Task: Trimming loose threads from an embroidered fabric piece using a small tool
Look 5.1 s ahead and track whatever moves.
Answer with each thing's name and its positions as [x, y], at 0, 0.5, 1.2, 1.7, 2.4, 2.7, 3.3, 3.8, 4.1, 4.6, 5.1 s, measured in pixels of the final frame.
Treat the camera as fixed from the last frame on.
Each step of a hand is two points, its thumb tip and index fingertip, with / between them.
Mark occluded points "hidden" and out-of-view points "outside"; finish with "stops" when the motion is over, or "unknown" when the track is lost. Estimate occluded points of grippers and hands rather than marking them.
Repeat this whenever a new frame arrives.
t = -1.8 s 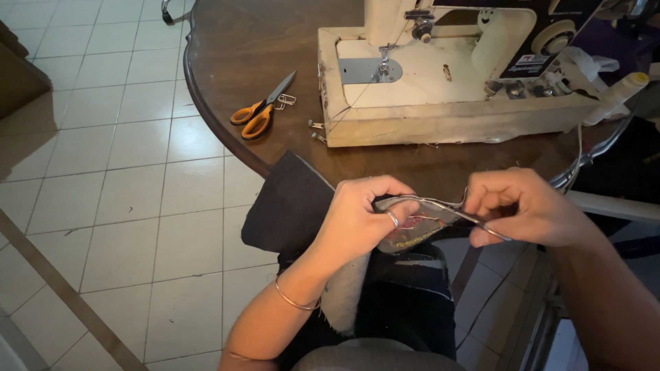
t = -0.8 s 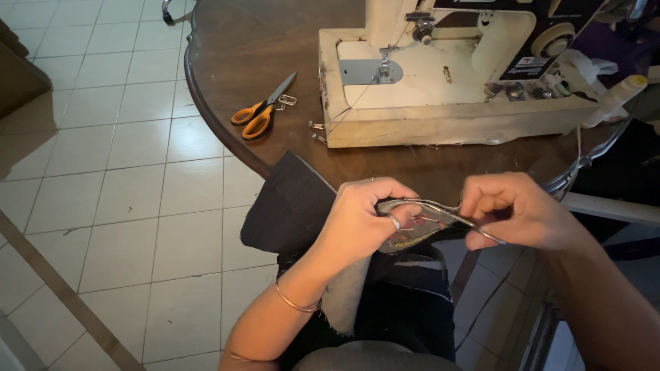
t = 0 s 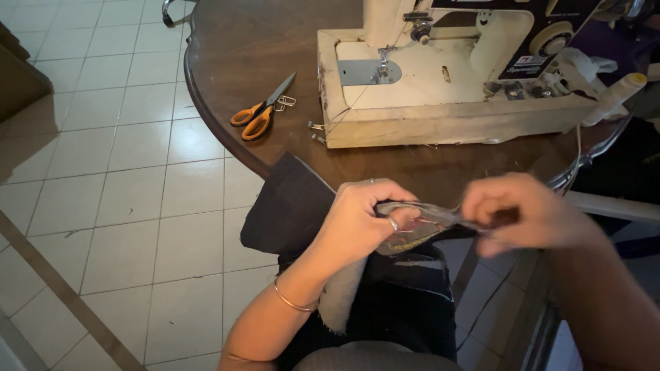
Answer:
grey embroidered fabric piece: [402, 233] [407, 232] [412, 240] [412, 244] [415, 242] [415, 245] [413, 248] [414, 248] [414, 251] [413, 248] [413, 243]
small metal scissors: [462, 222] [457, 198] [449, 206] [500, 185] [465, 230] [470, 229] [469, 227] stops
left hand: [417, 213]/[416, 209] [396, 202]/[403, 188] [412, 211]/[409, 212] [400, 213]/[399, 216] [410, 215]/[414, 215] [413, 215]/[415, 216] [413, 216]/[417, 212] [413, 215]/[415, 214] [414, 214]/[418, 216] [412, 215]/[416, 216] [411, 219]/[413, 214]
right hand: [477, 253]/[474, 232] [435, 202]/[438, 195] [422, 215]/[425, 194] [489, 211]/[494, 193] [474, 261]/[471, 245] [479, 259]/[479, 244] [474, 254]/[473, 239] [471, 251]/[468, 241] [477, 255]/[474, 244] [470, 251]/[468, 239] [470, 247]/[466, 239]

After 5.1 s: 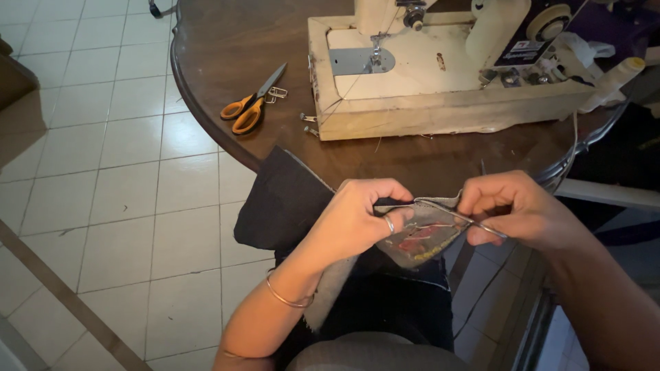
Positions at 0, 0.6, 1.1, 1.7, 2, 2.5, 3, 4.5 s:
grey embroidered fabric piece: [408, 237] [407, 245] [406, 227] [395, 233] [393, 231] [393, 230] [392, 233] [394, 236]
left hand: [406, 212]/[408, 208] [411, 208]/[412, 212] [411, 200]/[409, 207] [408, 192]/[401, 209] [407, 194]/[391, 211] [410, 197]/[385, 213] [411, 197]/[381, 213] [401, 210]/[419, 194]
right hand: [467, 239]/[463, 232] [460, 243]/[461, 231] [459, 237]/[459, 225] [461, 224]/[457, 221] [466, 228]/[459, 214] [461, 229]/[459, 221] [465, 236]/[471, 223] [457, 227]/[464, 218]

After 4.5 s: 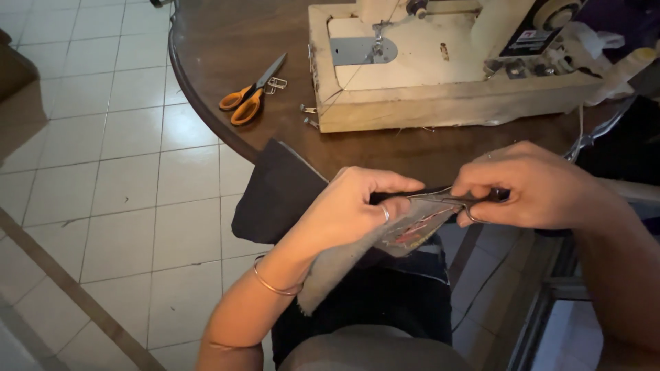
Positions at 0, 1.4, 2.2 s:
left hand: [403, 203]/[422, 187] [401, 199]/[429, 185] [386, 200]/[393, 204]
right hand: [460, 221]/[467, 211] [463, 219]/[462, 216] [454, 214]/[450, 212]

